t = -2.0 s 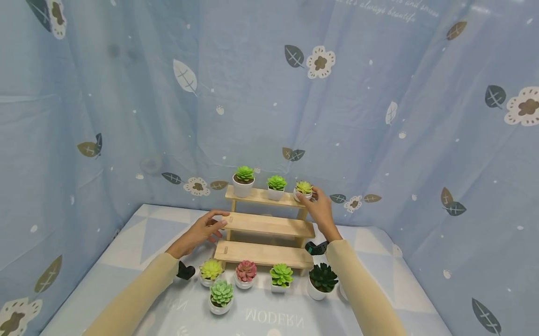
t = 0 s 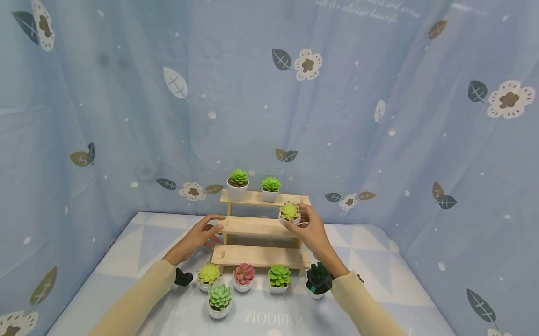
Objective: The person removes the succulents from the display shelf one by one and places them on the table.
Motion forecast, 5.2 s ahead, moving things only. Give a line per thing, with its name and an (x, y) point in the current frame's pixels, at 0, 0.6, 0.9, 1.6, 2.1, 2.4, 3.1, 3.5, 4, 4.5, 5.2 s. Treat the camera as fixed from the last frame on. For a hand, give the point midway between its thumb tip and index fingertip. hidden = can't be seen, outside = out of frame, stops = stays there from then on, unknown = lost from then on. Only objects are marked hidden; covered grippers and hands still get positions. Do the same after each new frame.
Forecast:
yellow-green succulent in round white pot: (290, 214) (284, 226) (281, 231) (273, 247) (270, 256) (267, 264) (257, 282) (253, 292) (248, 299) stops
right hand: (287, 213) (281, 225) (278, 230) (271, 247) (266, 257) (263, 264) (254, 282) (249, 291) (245, 298) (243, 303) (245, 303)

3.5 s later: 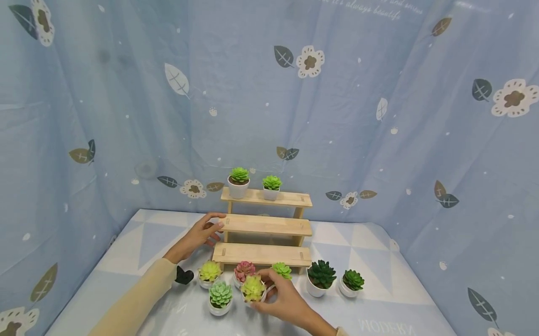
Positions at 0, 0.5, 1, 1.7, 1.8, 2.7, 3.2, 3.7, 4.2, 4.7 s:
yellow-green succulent in round white pot: (253, 290) (249, 297) (247, 301) (249, 301) stops
right hand: (250, 289) (246, 296) (244, 301) (245, 301) (246, 300) (254, 285) (264, 243) (269, 213) (276, 200) (279, 193)

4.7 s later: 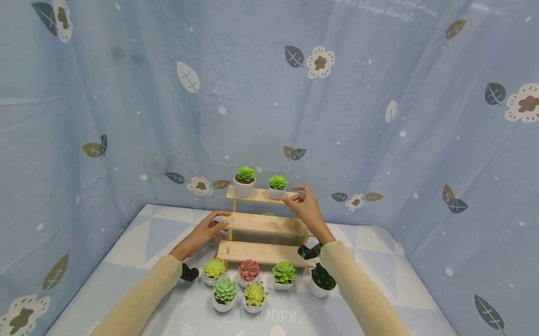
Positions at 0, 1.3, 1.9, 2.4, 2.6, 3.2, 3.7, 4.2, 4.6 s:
bright green succulent in square white pot: (277, 187) (276, 187) (278, 188) (279, 193) (280, 197) (287, 210) (290, 226) (292, 236) (292, 247)
right hand: (285, 192) (276, 185) (276, 186) (276, 193) (277, 196) (284, 209) (286, 223) (289, 235) (289, 245)

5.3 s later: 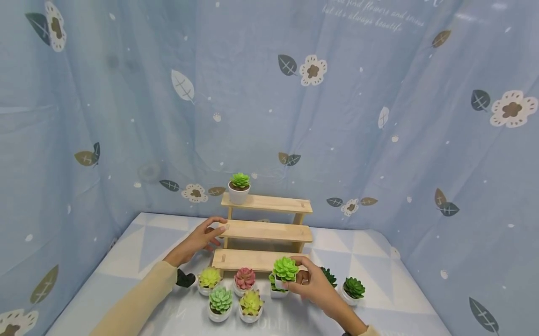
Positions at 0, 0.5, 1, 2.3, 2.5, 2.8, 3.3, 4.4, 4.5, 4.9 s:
bright green succulent in square white pot: (285, 273) (283, 284) (284, 296) (292, 309) stops
right hand: (283, 271) (282, 284) (282, 294) (289, 308) (290, 307) (291, 304) (297, 292) (277, 238) (274, 233) (264, 214)

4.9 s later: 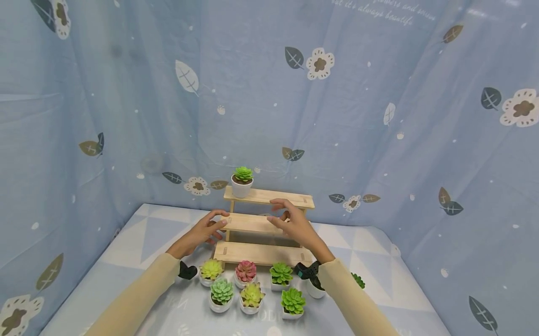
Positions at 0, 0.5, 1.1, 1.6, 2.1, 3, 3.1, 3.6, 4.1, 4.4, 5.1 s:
green succulent in larger round white pot with brown soil: (243, 181) (243, 181) (243, 181) (242, 181) (242, 180) (248, 184) (247, 185) (253, 191) (260, 199) (268, 206) (285, 218)
right hand: (267, 209) (254, 194) (251, 186) (243, 183) (241, 179) (244, 182) (244, 183) (248, 189) (255, 198) (264, 204) (281, 217)

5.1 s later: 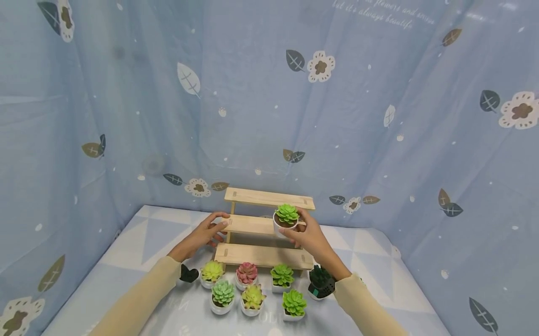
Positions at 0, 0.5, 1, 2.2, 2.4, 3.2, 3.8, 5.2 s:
green succulent in larger round white pot with brown soil: (286, 219) (296, 227) (303, 235) (319, 263) (320, 264) (326, 278) (332, 294) (329, 309)
right hand: (282, 218) (292, 225) (298, 234) (314, 260) (316, 262) (321, 276) (328, 293) (328, 306)

